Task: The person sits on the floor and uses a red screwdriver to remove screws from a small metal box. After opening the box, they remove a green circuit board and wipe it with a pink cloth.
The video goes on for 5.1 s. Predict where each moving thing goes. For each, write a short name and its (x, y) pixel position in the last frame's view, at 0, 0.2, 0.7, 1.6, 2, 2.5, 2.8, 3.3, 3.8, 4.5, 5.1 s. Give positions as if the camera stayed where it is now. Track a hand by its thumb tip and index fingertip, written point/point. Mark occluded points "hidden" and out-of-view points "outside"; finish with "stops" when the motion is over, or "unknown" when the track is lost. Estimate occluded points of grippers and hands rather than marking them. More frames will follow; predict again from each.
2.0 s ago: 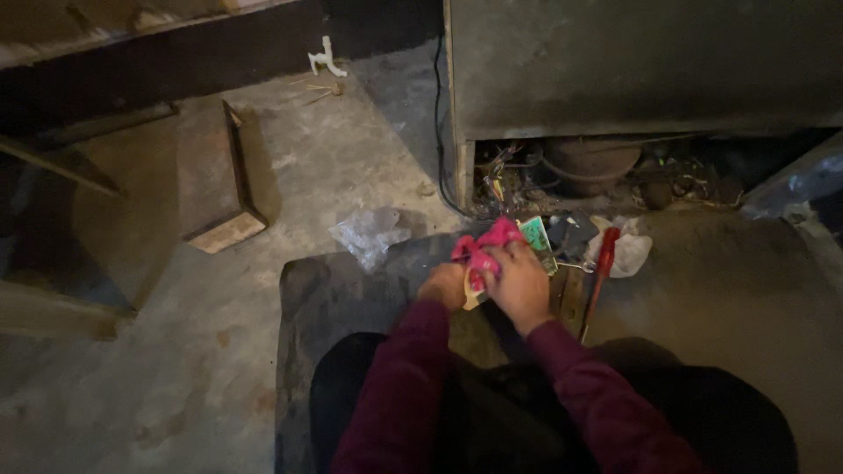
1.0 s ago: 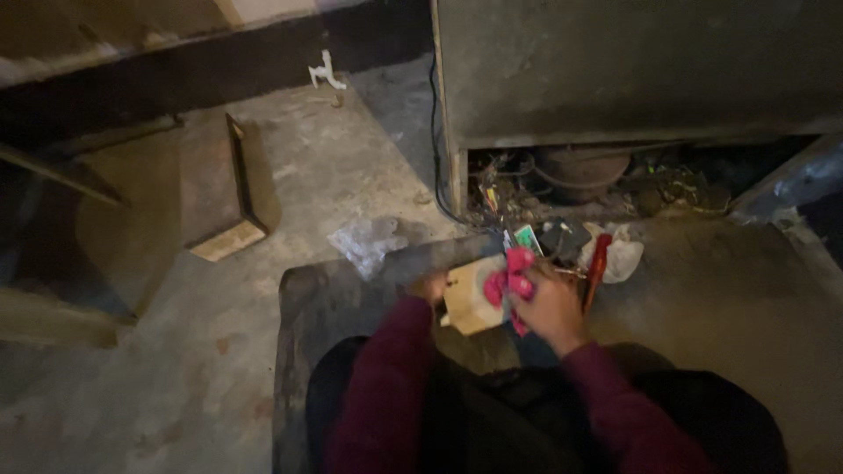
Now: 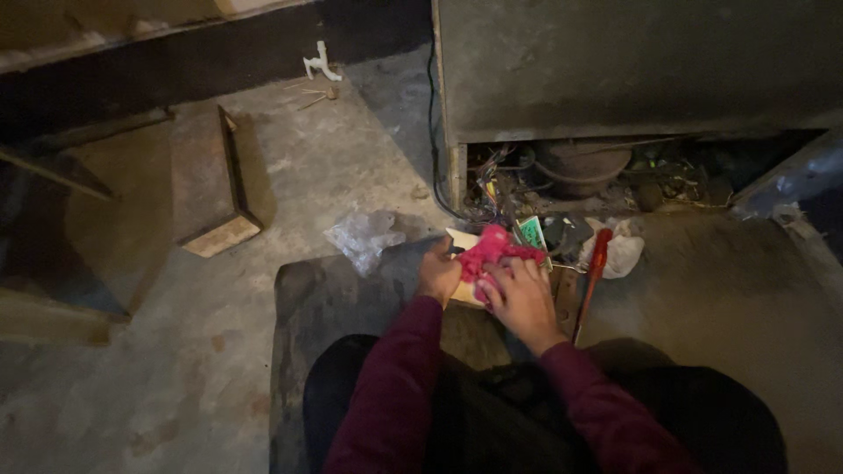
pink cloth: (491, 255) (524, 257) (524, 261) (514, 271) (516, 274) (506, 263) (510, 263) (516, 268) (527, 264) (529, 271) (513, 272)
cream plastic box cover: (469, 273) (484, 274) (485, 274) (470, 281) (467, 266) (467, 269) (479, 282) (485, 281) (487, 279) (488, 282) (479, 274)
left hand: (462, 258)/(453, 237) (464, 259)/(455, 235) (462, 256)/(459, 232) (498, 287)/(504, 262) (488, 295)/(496, 279) (501, 283)/(496, 268) (500, 258)/(490, 261) (483, 256)/(487, 259) (480, 254)/(479, 262) (476, 253)/(478, 252) (456, 242)/(460, 250)
right hand: (496, 281)/(502, 268) (522, 268)/(533, 255) (522, 271)/(534, 263) (515, 276)/(522, 264) (520, 272)/(521, 267) (511, 262)/(516, 252) (518, 261)/(523, 255) (520, 265)/(532, 258) (526, 264)/(536, 255) (530, 270)/(542, 258) (520, 267)/(520, 259)

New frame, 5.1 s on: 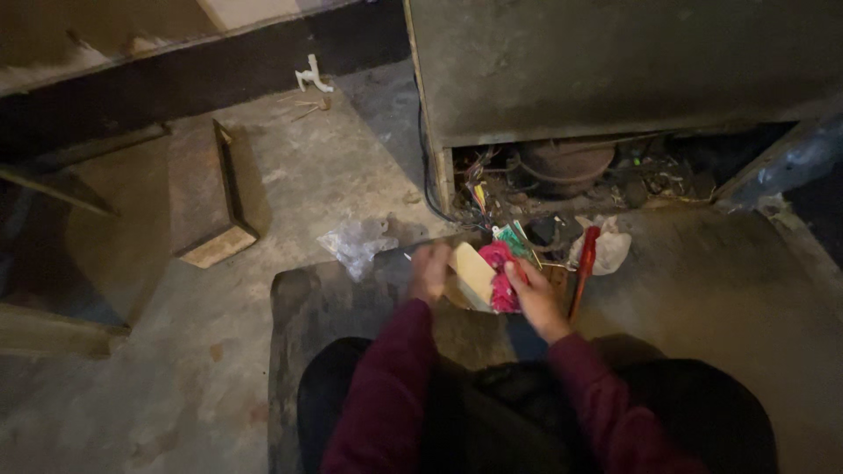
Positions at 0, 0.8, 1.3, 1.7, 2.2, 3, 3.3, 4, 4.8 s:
pink cloth: (502, 274) (525, 270) (520, 275) (501, 291) (496, 281) (497, 275) stops
cream plastic box cover: (469, 276) (428, 322) (418, 306) (453, 310) (482, 333) (490, 337) stops
left hand: (446, 246)/(451, 254) (486, 353)/(487, 317) (484, 320)/(460, 292) (489, 310)/(492, 281) (473, 297)/(469, 281) (482, 299)/(468, 290) (483, 296)/(470, 289) (473, 285)/(469, 284) (478, 294)/(465, 286)
right hand: (508, 268)/(509, 261) (534, 262)/(524, 263) (530, 266)/(521, 266) (499, 286)/(499, 290) (499, 291)/(504, 272) (492, 287)/(509, 265) (503, 291)/(509, 260) (495, 290)/(512, 264) (493, 286)/(491, 266)

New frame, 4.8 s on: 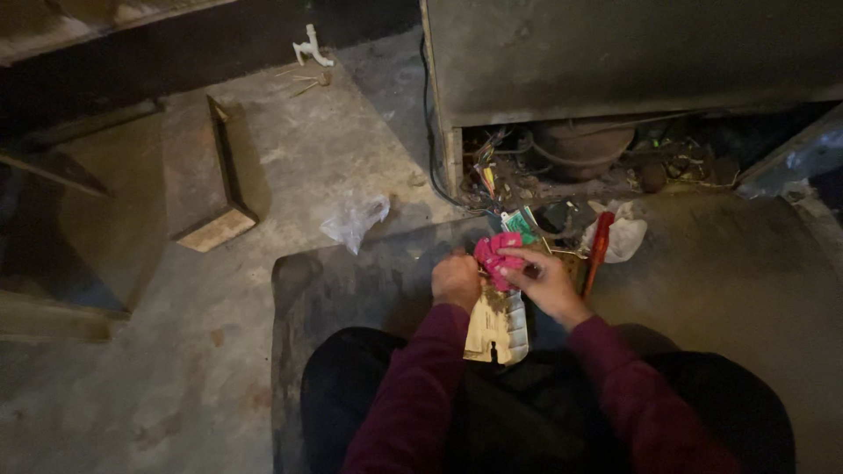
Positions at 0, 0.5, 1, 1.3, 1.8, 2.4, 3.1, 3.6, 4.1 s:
pink cloth: (501, 258) (494, 262) (525, 265) (498, 264) (498, 265) (524, 279) (492, 265) (502, 270) (502, 266)
right hand: (500, 273)/(498, 252) (501, 273)/(503, 249) (533, 271)/(529, 257) (504, 283)/(499, 256) (501, 288)/(492, 266) (519, 285)/(535, 275) (497, 297)/(504, 268) (509, 286)/(511, 272) (508, 289)/(511, 276)

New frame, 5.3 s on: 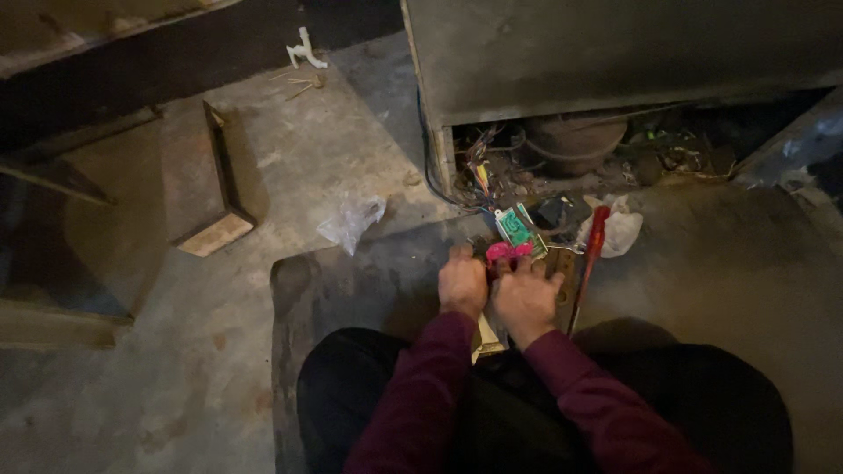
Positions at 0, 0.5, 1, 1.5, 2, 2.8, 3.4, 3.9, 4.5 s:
pink cloth: (507, 255) (528, 273) (503, 262) (507, 263) (507, 260) (500, 266) (499, 265) (498, 272) (495, 271)
right hand: (502, 279)/(507, 260) (535, 283)/(554, 287) (499, 286)/(496, 261) (501, 280)/(498, 262) (502, 286)/(499, 260) (504, 272)/(508, 260) (500, 288)/(496, 260) (507, 280)/(507, 261) (500, 285)/(500, 260)

